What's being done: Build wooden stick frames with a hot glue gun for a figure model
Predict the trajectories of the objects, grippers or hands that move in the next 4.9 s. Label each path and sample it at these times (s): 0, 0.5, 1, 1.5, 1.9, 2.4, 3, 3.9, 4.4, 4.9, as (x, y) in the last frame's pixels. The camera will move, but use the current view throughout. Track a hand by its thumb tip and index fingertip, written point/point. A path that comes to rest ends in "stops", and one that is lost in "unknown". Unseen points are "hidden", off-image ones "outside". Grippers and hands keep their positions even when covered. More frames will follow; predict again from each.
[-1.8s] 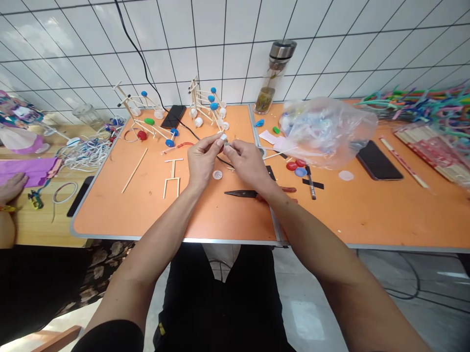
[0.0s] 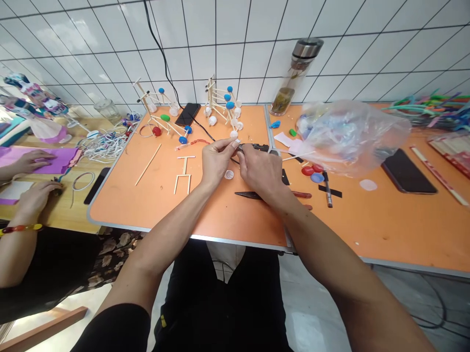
white plastic bottle cap: (237, 141) (239, 139) (238, 139) (239, 139) (239, 136) (229, 135) (229, 135) (235, 135) (239, 134) (240, 136)
left hand: (242, 138)/(239, 139) (242, 139)/(240, 136) (242, 137)/(240, 137) (242, 136)/(240, 135) (242, 137)/(241, 133) (230, 128)/(228, 130) (226, 131)/(228, 131) (237, 131)/(236, 131) (241, 134)/(239, 130) (242, 137)/(239, 133)
right hand: (237, 152)/(239, 157) (239, 149)/(242, 156) (236, 148)/(239, 157) (237, 146)/(242, 155) (237, 143)/(240, 156) (232, 147)/(247, 157) (240, 151)/(241, 154) (238, 147)/(246, 158) (239, 142)/(239, 151) (239, 142)/(240, 156)

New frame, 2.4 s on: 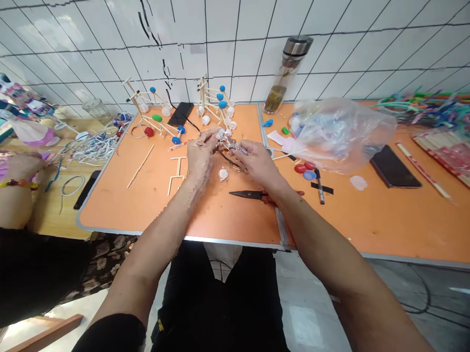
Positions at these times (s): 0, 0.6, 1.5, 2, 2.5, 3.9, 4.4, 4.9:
white plastic bottle cap: (222, 135) (222, 134) (228, 134) (232, 134) (233, 136) (230, 139) stops
left hand: (223, 128)/(221, 129) (219, 130)/(221, 131) (230, 130)/(228, 130) (234, 134)/(232, 129) (235, 136)/(232, 132) stops
right hand: (225, 147)/(240, 157) (234, 151)/(235, 154) (231, 147)/(240, 157) (232, 142)/(232, 151) (232, 142)/(233, 156) (230, 149)/(231, 155) stops

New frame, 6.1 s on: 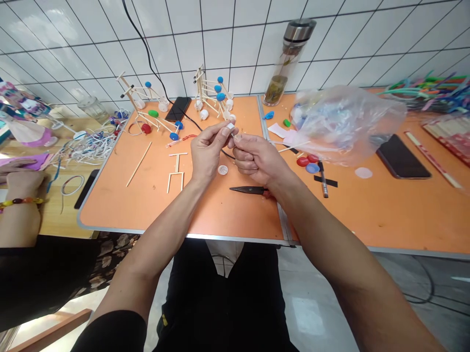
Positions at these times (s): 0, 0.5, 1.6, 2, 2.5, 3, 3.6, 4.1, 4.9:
white plastic bottle cap: (231, 126) (231, 127) (231, 132) (230, 133) (229, 132) (230, 125) (229, 132) (229, 127) (204, 128)
purple thread snips: (233, 137) (234, 137) (238, 142) (239, 144) (238, 142) (231, 138) (238, 144) (232, 138) (225, 168)
left hand: (230, 128)/(231, 124) (232, 128)/(232, 124) (234, 131)/(233, 128) (233, 131)/(232, 129) (233, 131)/(231, 129) (230, 128)/(230, 126) (233, 130)/(231, 129) (231, 126)/(229, 122) (197, 121)/(200, 122)
right hand: (227, 133)/(230, 149) (227, 136)/(231, 149) (228, 141)/(235, 152) (227, 142)/(231, 152) (226, 141)/(233, 151) (227, 138)/(229, 151) (227, 142)/(232, 150) (229, 135)/(227, 149) (223, 173)/(230, 177)

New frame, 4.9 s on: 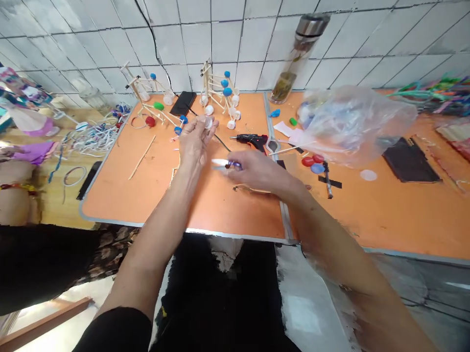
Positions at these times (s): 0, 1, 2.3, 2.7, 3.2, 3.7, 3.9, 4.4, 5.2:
white plastic bottle cap: (209, 122) (212, 125) (231, 128) (233, 128) (234, 128) (236, 129) stops
purple thread snips: (228, 164) (225, 191) stops
white bottle cap with short wooden axle: hidden (224, 167) (236, 132) (237, 131) (238, 132) (239, 133) stops
left hand: (202, 115)/(205, 117) (207, 120)/(210, 118) (230, 122)/(231, 124) (232, 122)/(235, 124) (233, 123)/(234, 123) (236, 124)/(235, 125) (237, 125)/(237, 125) (239, 127)/(239, 122) (241, 128)/(239, 122)
right hand: (227, 169)/(234, 173) (225, 170)/(225, 167) (240, 137)/(236, 137) (242, 136)/(236, 139) (243, 135)/(239, 140) (245, 136)/(240, 138) (244, 136)/(241, 140) stops

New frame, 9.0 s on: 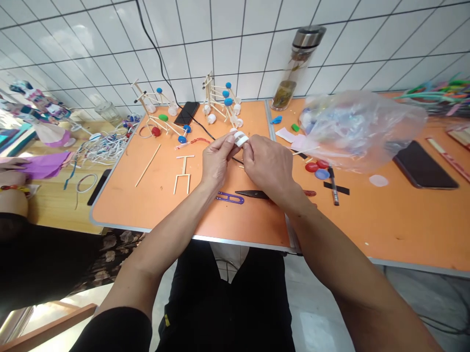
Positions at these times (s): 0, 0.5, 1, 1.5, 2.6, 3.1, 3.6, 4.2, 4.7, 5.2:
white plastic bottle cap: (239, 137) (238, 139) (238, 138) (236, 139) (235, 138) (236, 141) (235, 142) (218, 130) (209, 132) (208, 126)
purple thread snips: (228, 198) (228, 198) (228, 198) (228, 198) (228, 198) (228, 198) (228, 198) (228, 198) (222, 196) (215, 199)
white bottle cap with short wooden axle: (242, 141) (240, 142) (239, 142) (238, 142) (236, 140) (234, 141) (234, 141) (226, 167) (223, 173) (220, 182)
left hand: (235, 133)/(235, 134) (237, 137)/(237, 135) (238, 137)/(237, 135) (238, 136)/(235, 137) (243, 140)/(235, 134) (244, 141)/(241, 132) (246, 142)/(242, 132) (221, 126)/(218, 124) (205, 123)/(207, 126) (204, 120)/(207, 119)
right hand: (247, 146)/(245, 152) (244, 143)/(246, 155) (244, 143)/(245, 154) (245, 144)/(244, 149) (240, 145)/(235, 143) (242, 144)/(236, 144) (242, 144)/(236, 144) (236, 164)/(232, 166) (223, 186)/(227, 187) (224, 197)/(223, 205)

